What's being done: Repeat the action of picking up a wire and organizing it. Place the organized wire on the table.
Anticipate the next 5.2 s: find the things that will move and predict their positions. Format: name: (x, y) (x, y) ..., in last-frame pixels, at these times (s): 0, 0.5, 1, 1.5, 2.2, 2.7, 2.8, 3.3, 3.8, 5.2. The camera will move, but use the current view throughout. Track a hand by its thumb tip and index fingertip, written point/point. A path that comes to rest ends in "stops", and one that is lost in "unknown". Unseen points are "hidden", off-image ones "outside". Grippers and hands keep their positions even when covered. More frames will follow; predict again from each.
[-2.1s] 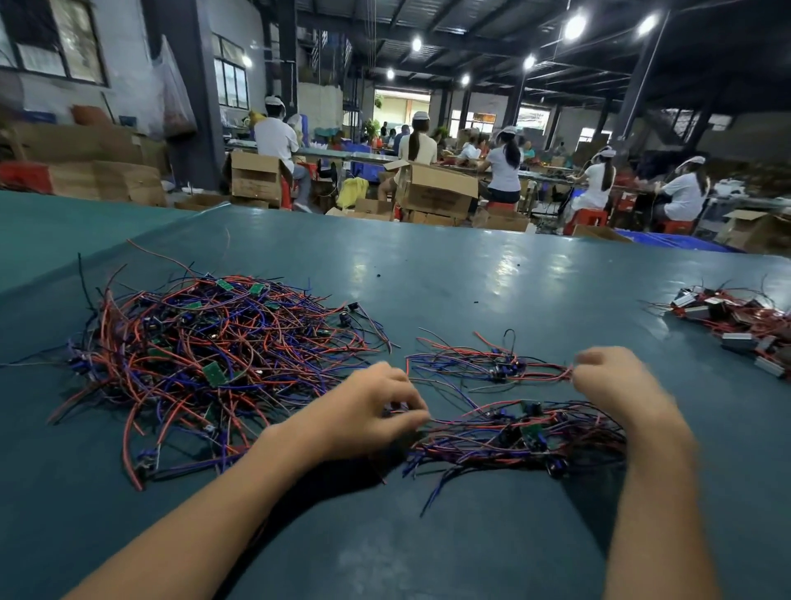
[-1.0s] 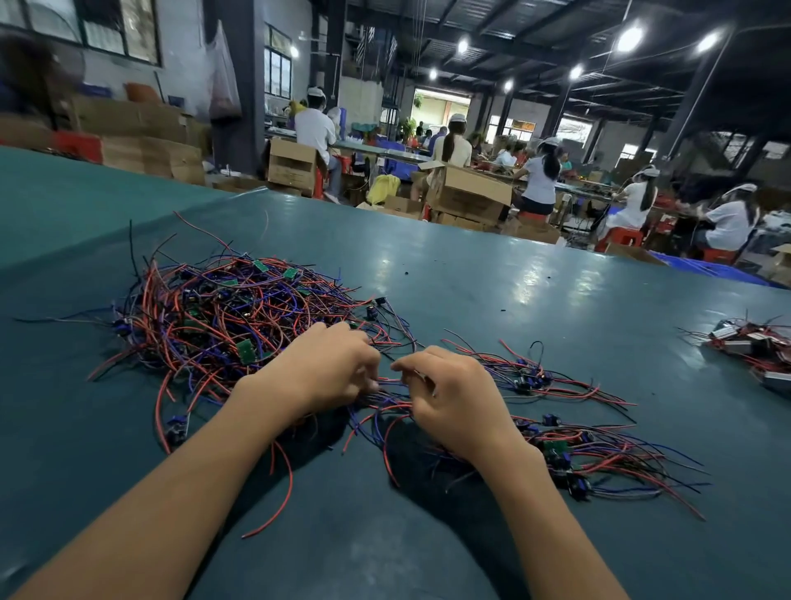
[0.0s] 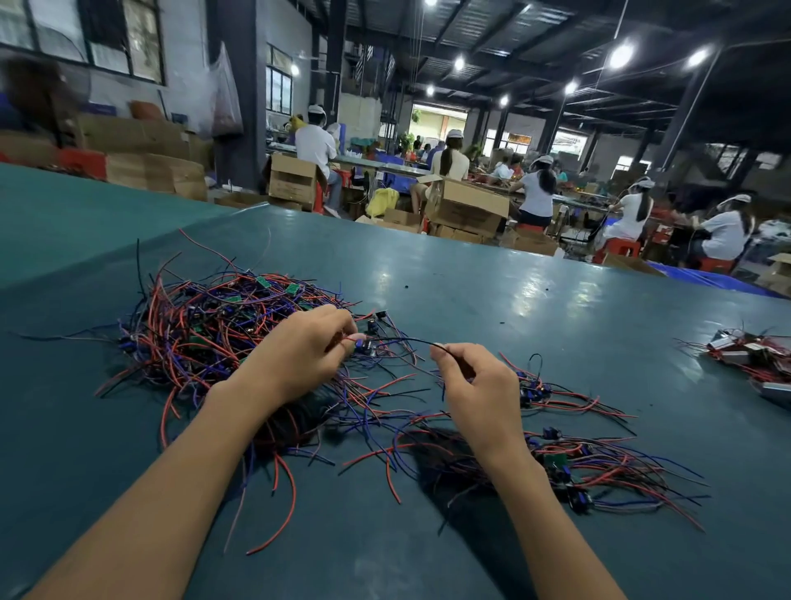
small circuit board with red, blue and black wires: (363, 346) (370, 317) (390, 338) (425, 349) (424, 362) (420, 401) (418, 399) (399, 327) (380, 328) (394, 335)
left hand: (352, 341)/(350, 335) (389, 323)/(376, 298) (410, 349)/(406, 329) (412, 372)/(410, 357) (423, 363)/(429, 366) (433, 398)/(426, 410) (426, 390)/(425, 401) (404, 329)/(401, 334) (381, 314)/(382, 328) (387, 326)/(403, 316)
right hand: (437, 349)/(433, 355) (435, 347)/(457, 324) (416, 348)/(404, 343) (429, 346)/(423, 342) (424, 344)/(418, 348) (485, 338)/(484, 351) (511, 331)/(490, 342) (400, 340)/(372, 360) (385, 371)/(373, 389) (433, 329)/(407, 346)

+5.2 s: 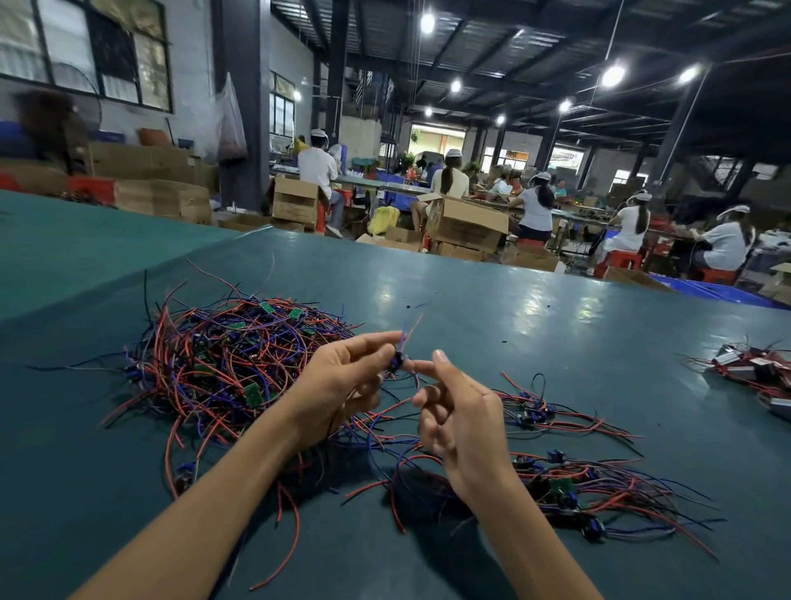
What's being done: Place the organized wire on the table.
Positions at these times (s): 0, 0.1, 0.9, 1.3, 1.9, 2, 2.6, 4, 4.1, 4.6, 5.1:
small circuit board with red, blue and black wires: (395, 360) (411, 369) (557, 491) hidden hidden hidden hidden hidden hidden hidden hidden
small circuit board with red, blue and black wires: hidden hidden hidden hidden (354, 387) (355, 369) (398, 364) (378, 335) (382, 343) (347, 347) (341, 323)
left hand: (389, 351)/(404, 340) (403, 368)/(409, 349) (495, 444)/(499, 437) (350, 407)/(342, 402) (348, 380)/(358, 367) (366, 332)/(376, 312) (406, 378)/(399, 333) (372, 344)/(378, 312) (385, 355)/(388, 324) (349, 336)/(322, 323) (334, 329)/(351, 313)
right hand: (434, 354)/(408, 371) (431, 354)/(408, 369) (632, 469)/(649, 502) (417, 380)/(427, 392) (403, 386)/(413, 401) (405, 380)/(411, 394) (419, 355)/(413, 378) (414, 355)/(393, 382) (401, 360)/(380, 397) (365, 414)/(359, 440) (458, 343)/(416, 398)

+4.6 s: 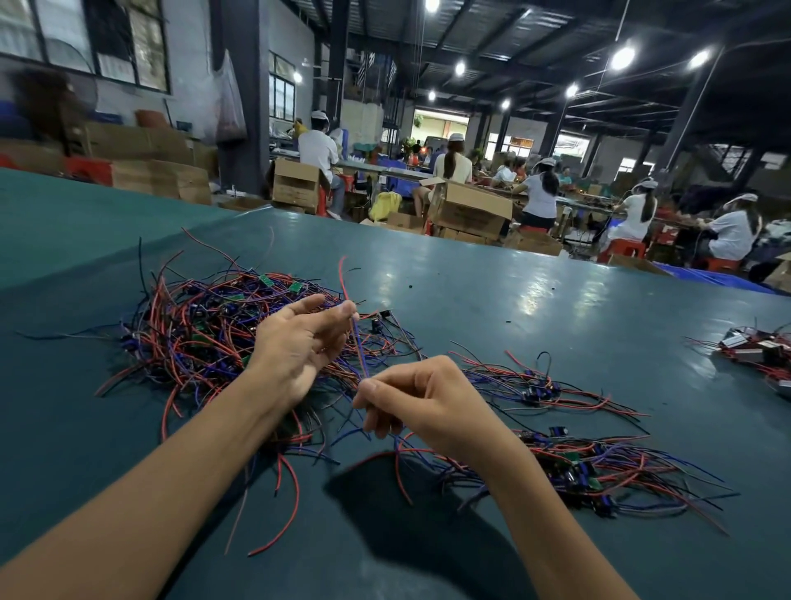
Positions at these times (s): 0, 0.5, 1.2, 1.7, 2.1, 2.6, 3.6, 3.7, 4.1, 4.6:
small circuit board with red, blue and black wires: (350, 315) (344, 292) (405, 338) (551, 387) (567, 455) hidden hidden hidden hidden hidden
small circuit board with red, blue and black wires: hidden hidden hidden hidden hidden hidden (378, 359) (379, 355) (392, 343) (382, 339)
left hand: (352, 306)/(324, 293) (336, 298)/(354, 283) (397, 341)/(400, 305) (455, 405)/(457, 402) (491, 445)/(490, 439) (332, 367)/(332, 366) (391, 352)/(405, 310) (397, 354)/(409, 309) (397, 357)/(396, 332) (371, 347)/(375, 330)
right hand: (368, 383)/(362, 409) (465, 311)/(421, 368) (441, 315)/(419, 327) (575, 363)/(575, 384) (608, 460)/(619, 481) (407, 355)/(421, 370) (383, 369)/(384, 380) (388, 363)/(388, 382) (428, 325)/(411, 326) (465, 314)/(457, 326)

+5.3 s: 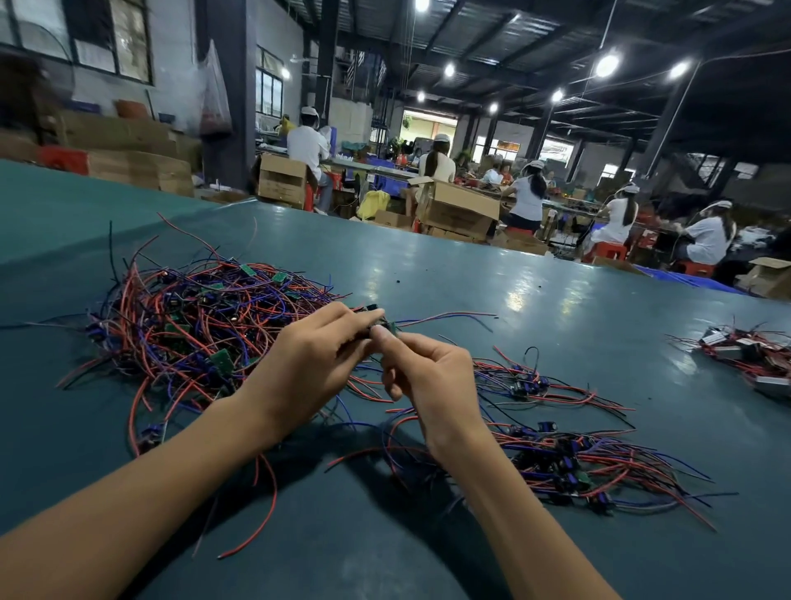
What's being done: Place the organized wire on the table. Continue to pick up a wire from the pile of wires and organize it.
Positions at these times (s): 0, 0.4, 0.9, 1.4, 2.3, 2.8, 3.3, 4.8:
small circuit board with red, blue and black wires: (381, 325) (454, 311) (466, 298) (379, 320) (357, 330) (359, 324) (535, 403) hidden
left hand: (370, 335)/(377, 306) (356, 335)/(355, 333) (313, 303)/(307, 348) (358, 299)/(379, 304) (359, 294)/(339, 317) (339, 295)/(336, 296) (440, 395)/(433, 394) (377, 283)/(376, 284)
right hand: (377, 332)/(371, 354) (457, 305)/(449, 325) (469, 300)/(444, 302) (385, 328)/(364, 345) (370, 344)/(350, 363) (400, 349)/(388, 362) (567, 428)/(559, 421) (419, 301)/(413, 297)

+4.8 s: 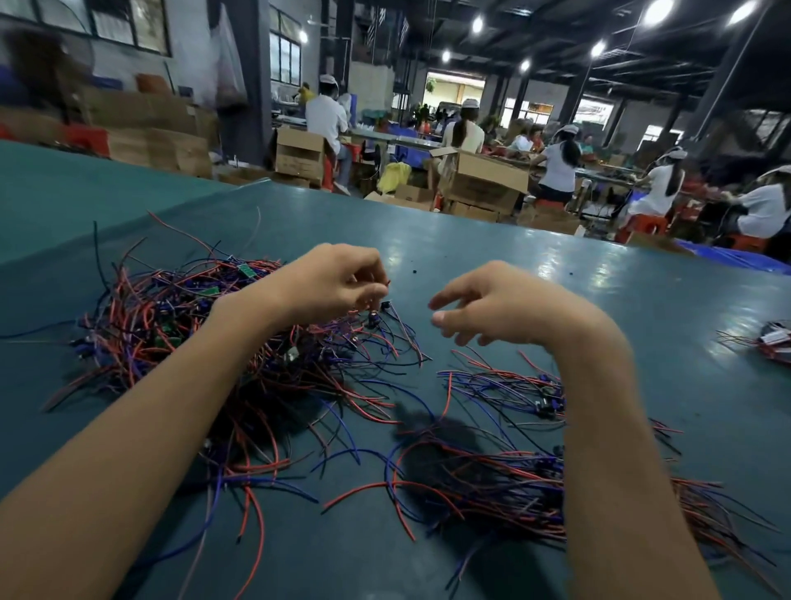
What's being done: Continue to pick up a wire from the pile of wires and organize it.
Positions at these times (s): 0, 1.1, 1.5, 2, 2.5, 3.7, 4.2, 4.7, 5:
small circuit board with red and black wires: (384, 306) (387, 294) (409, 254) (401, 250) (546, 353) hidden hidden hidden hidden
small circuit board with red, blue and black wires: hidden hidden hidden hidden hidden (355, 225) (334, 171) (402, 254) (431, 289)
left hand: (384, 289)/(383, 290) (381, 338)/(367, 326) (395, 260)/(408, 265) (398, 248)/(402, 274) (341, 291)/(338, 293) (362, 209)/(362, 243) (343, 145)/(353, 184) (420, 227)/(417, 269) (446, 268)/(435, 312)
right hand: (431, 313)/(425, 306) (446, 251)/(431, 270) (462, 213)/(445, 230) (403, 265)/(398, 268) (559, 359)/(557, 363) (457, 298)/(444, 299) (386, 232)/(373, 233) (429, 203)/(420, 219) (494, 210)/(482, 229)

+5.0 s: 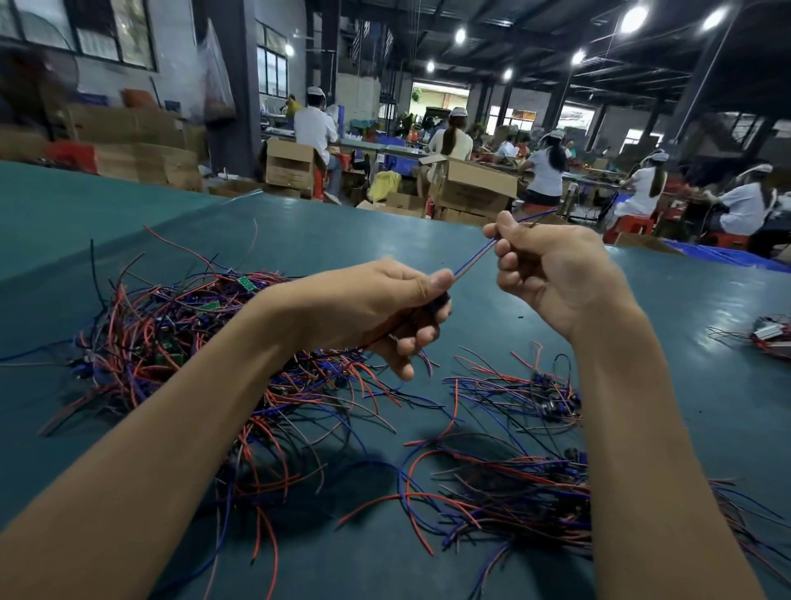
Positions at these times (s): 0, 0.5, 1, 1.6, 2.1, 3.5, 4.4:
small circuit board with red, blue and black wires: (438, 297) (451, 340) (399, 236) (348, 245) (386, 253) (466, 243) (557, 386)
left hand: (454, 275)/(444, 320) (465, 323)/(463, 377) (395, 207)/(430, 246) (337, 222)/(363, 245) (380, 233)/(418, 250) (404, 231)/(410, 239) (335, 350)/(347, 346)
right hand: (497, 216)/(486, 235) (500, 216)/(473, 236) (428, 253)/(399, 285) (361, 320)/(374, 353) (422, 278)/(418, 303) (470, 241)/(474, 237) (562, 363)/(560, 346)

